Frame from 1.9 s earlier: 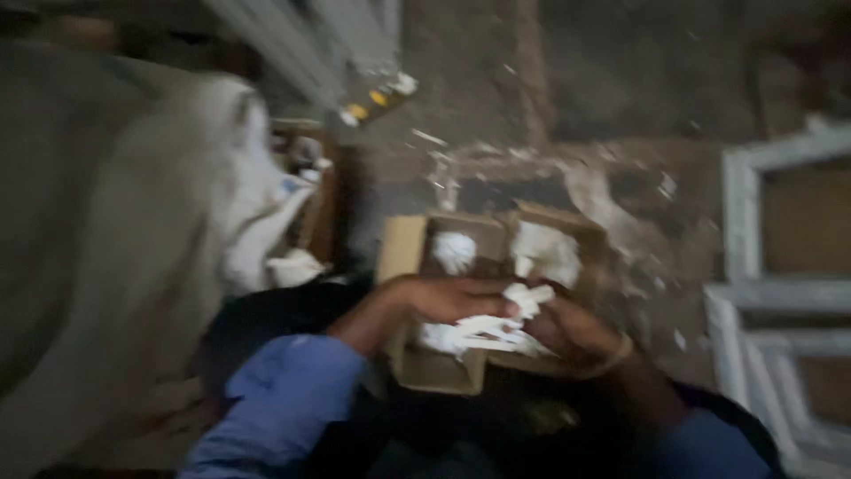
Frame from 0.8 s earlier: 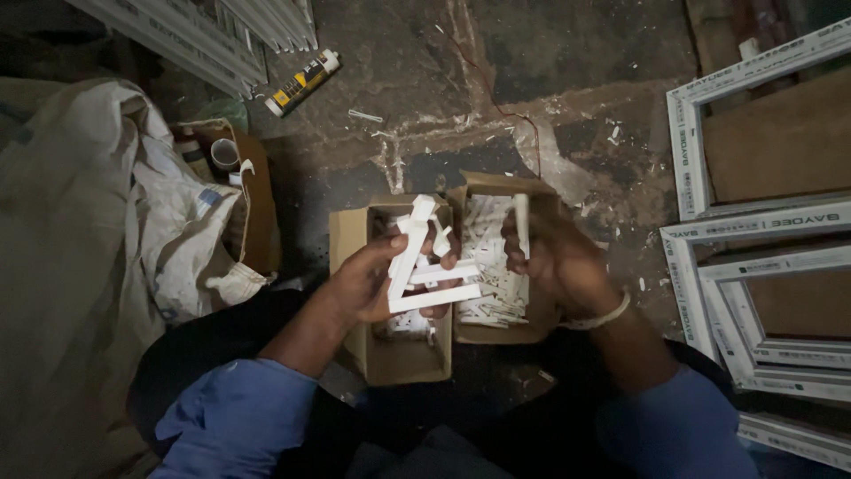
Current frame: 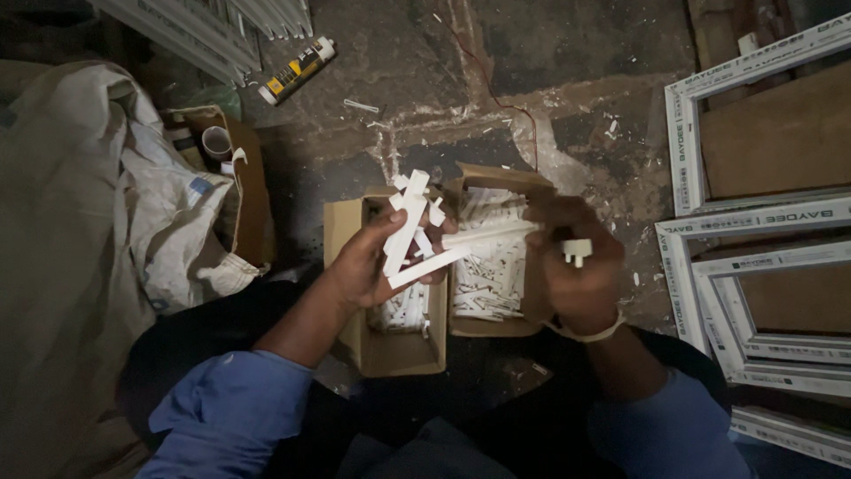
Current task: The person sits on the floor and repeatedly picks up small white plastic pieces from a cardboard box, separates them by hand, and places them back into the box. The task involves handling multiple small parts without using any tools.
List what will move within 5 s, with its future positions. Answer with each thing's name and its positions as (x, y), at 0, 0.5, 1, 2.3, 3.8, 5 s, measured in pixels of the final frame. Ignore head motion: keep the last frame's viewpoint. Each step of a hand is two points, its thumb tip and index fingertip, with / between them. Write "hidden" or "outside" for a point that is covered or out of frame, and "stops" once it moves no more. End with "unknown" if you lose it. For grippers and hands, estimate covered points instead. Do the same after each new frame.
bunch of white plastic pieces: (415, 239) (434, 275) (427, 253) (437, 224) (432, 194) (550, 213)
small bunch of white plastic strips: (574, 249) (514, 272) (542, 255) (533, 252) hidden hidden
left hand: (405, 210)/(450, 221) (425, 267)/(458, 261) (422, 236)/(444, 244) (431, 208)/(449, 200) (433, 160)/(448, 185) (579, 268)/(571, 186)
right hand: (535, 234)/(536, 217) (516, 240)/(491, 246) (550, 237)/(531, 225) (527, 238)/(514, 222) (492, 299)/(501, 267) (570, 215)/(570, 192)

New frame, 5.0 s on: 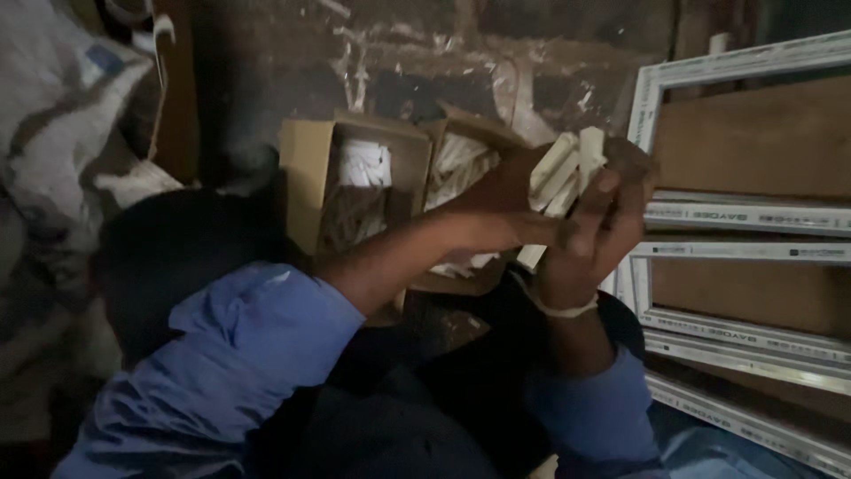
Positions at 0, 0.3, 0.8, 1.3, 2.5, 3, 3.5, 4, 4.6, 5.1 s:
bunch of white plastic pieces: (558, 180) (477, 184) (444, 172) (468, 221) (468, 249) (460, 236) (459, 189) (359, 91) (460, 197) (417, 141)
left hand: (572, 242)/(576, 153) (523, 217)/(520, 196) (489, 202)/(484, 179) (501, 235)/(508, 210) (447, 236)/(466, 212) (457, 253)/(463, 226) (484, 193)/(465, 180) (415, 89)/(405, 92) (493, 225)/(483, 203) (449, 148)/(450, 147)
right hand: (596, 187)/(591, 161) (562, 186)/(541, 161) (505, 214)/(504, 198) (524, 242)/(471, 225) (480, 261)/(479, 224) (467, 258)/(466, 252) (507, 241)/(500, 270) (481, 251)/(479, 247) (470, 256)/(470, 220) (498, 220)/(499, 205)

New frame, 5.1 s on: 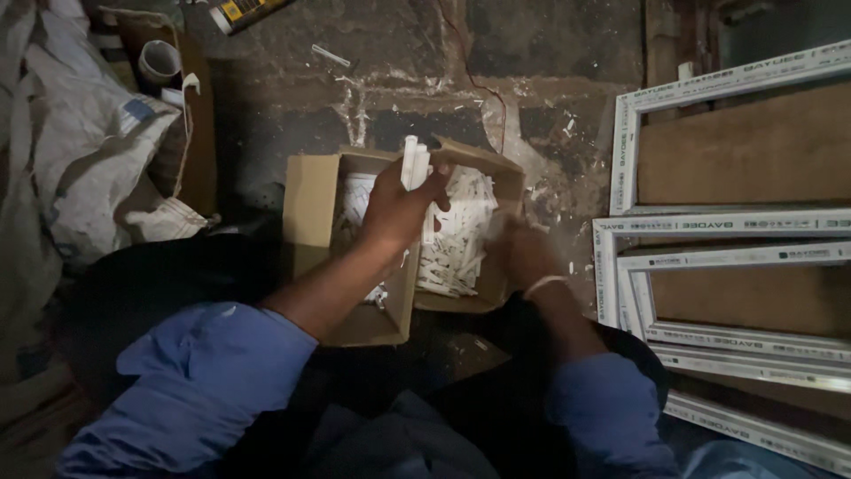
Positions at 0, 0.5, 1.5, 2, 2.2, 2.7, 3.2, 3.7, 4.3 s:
bunch of white plastic pieces: (416, 166) (404, 204) (414, 214) (416, 220) (420, 211) (408, 216) (416, 259) (438, 222) (432, 210)
left hand: (445, 171)/(446, 171) (434, 202)/(430, 204) (440, 230)/(439, 220) (439, 239)/(440, 229) (444, 232)/(445, 225) (433, 238)/(449, 229) (438, 264)/(459, 246) (460, 224)/(475, 195) (462, 218)/(462, 198)
right hand: (496, 239)/(496, 225) (421, 263)/(415, 258) (442, 249)/(448, 226) (454, 265)/(457, 255) (461, 259)/(462, 253) (459, 256)/(438, 223) (459, 264)/(433, 238) (460, 241)/(462, 229) (494, 225)/(499, 225)

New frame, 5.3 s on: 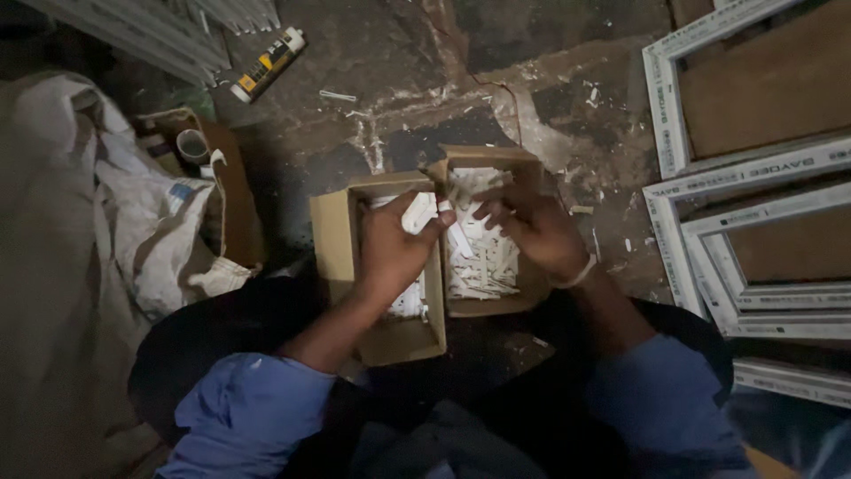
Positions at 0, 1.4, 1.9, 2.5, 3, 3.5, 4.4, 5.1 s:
bunch of white plastic pieces: (422, 213) (382, 203) (429, 216) (451, 241) (460, 257) (353, 160) (400, 188) (456, 225)
white plastic strip: hidden hidden (473, 256) hidden hidden (603, 201) hidden hidden
left hand: (449, 215)/(433, 198) (393, 186)/(415, 206) (462, 222)/(462, 209) (467, 245)/(464, 225) (439, 255)/(463, 240) (384, 163)/(381, 160) (445, 198)/(438, 182) (471, 237)/(481, 235)
right hand: (489, 215)/(477, 203) (435, 288)/(425, 272) (482, 229)/(458, 230) (478, 241)/(477, 230) (476, 273)/(487, 272) (617, 208)/(621, 201) (543, 197)/(545, 187) (481, 243)/(475, 227)

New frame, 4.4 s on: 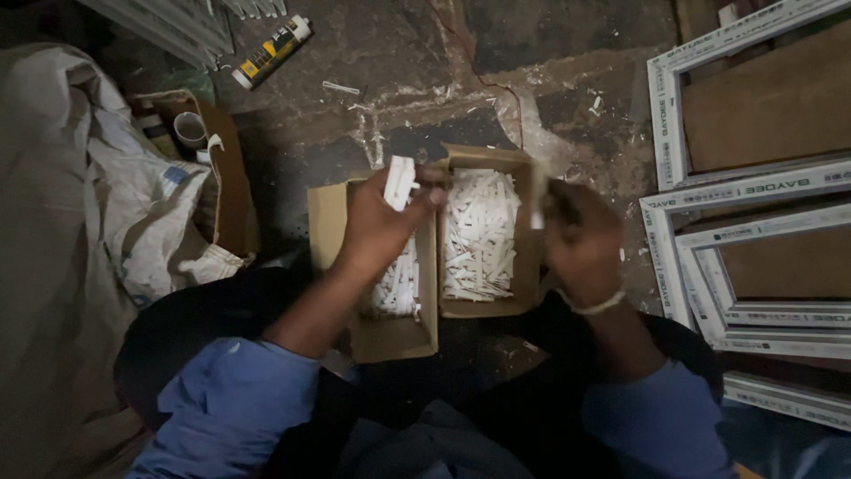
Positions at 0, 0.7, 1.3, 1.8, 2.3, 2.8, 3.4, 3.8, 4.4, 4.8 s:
bunch of white plastic pieces: (399, 184) (454, 225) (465, 243) (456, 237) (452, 221) (456, 245) (455, 232) (380, 185) (435, 214) (390, 177)
white plastic strip: hidden hidden hidden hidden hidden hidden (486, 227) (605, 216) hidden hidden
left hand: (444, 197)/(437, 180) (468, 237)/(478, 236) (442, 257)/(452, 227) (469, 250)/(464, 228) (469, 236)/(470, 219) (459, 259)/(476, 231) (447, 239)/(471, 211) (406, 182)/(409, 167) (456, 226)/(454, 205) (405, 176)/(416, 171)
right hand: (543, 202)/(545, 191) (477, 244)/(473, 228) (481, 254)/(483, 238) (472, 263)/(471, 249) (479, 252)/(482, 243) (471, 260)/(458, 255) (493, 238)/(485, 239) (615, 215)/(632, 199) (486, 243)/(484, 234) (509, 200)/(524, 188)

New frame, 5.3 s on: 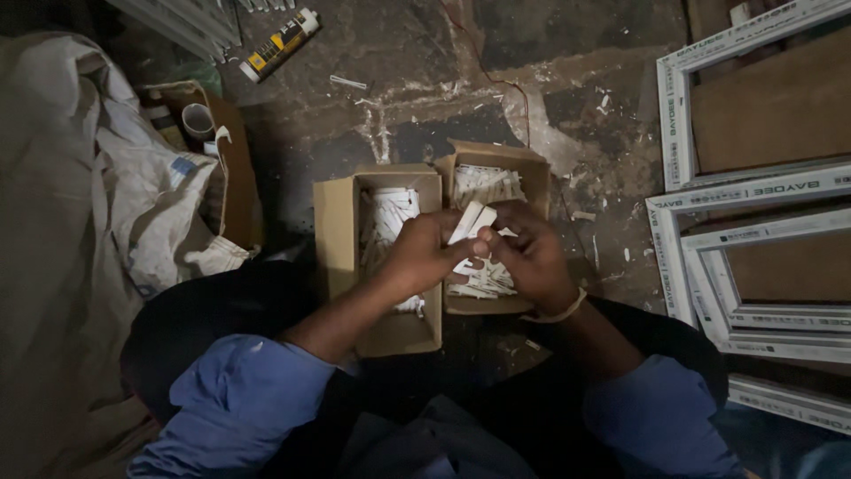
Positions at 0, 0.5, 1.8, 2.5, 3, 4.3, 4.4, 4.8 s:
bunch of white plastic pieces: (471, 224) (475, 225) (443, 199) (477, 225) (472, 236) (495, 264) (495, 278) (489, 291)
left hand: (484, 245)/(483, 228) (476, 238)/(468, 223) (467, 217)/(471, 203) (470, 246)/(479, 216) (482, 249)/(488, 226) (497, 330)/(525, 205) (495, 340)/(529, 219) (483, 350)/(538, 239)
right hand: (484, 233)/(481, 219) (480, 238)/(489, 236) (491, 247)/(498, 240) (477, 259)/(476, 246) (476, 252)/(481, 252) (512, 258)/(496, 255) (508, 266)/(488, 243) (505, 268)/(472, 242)

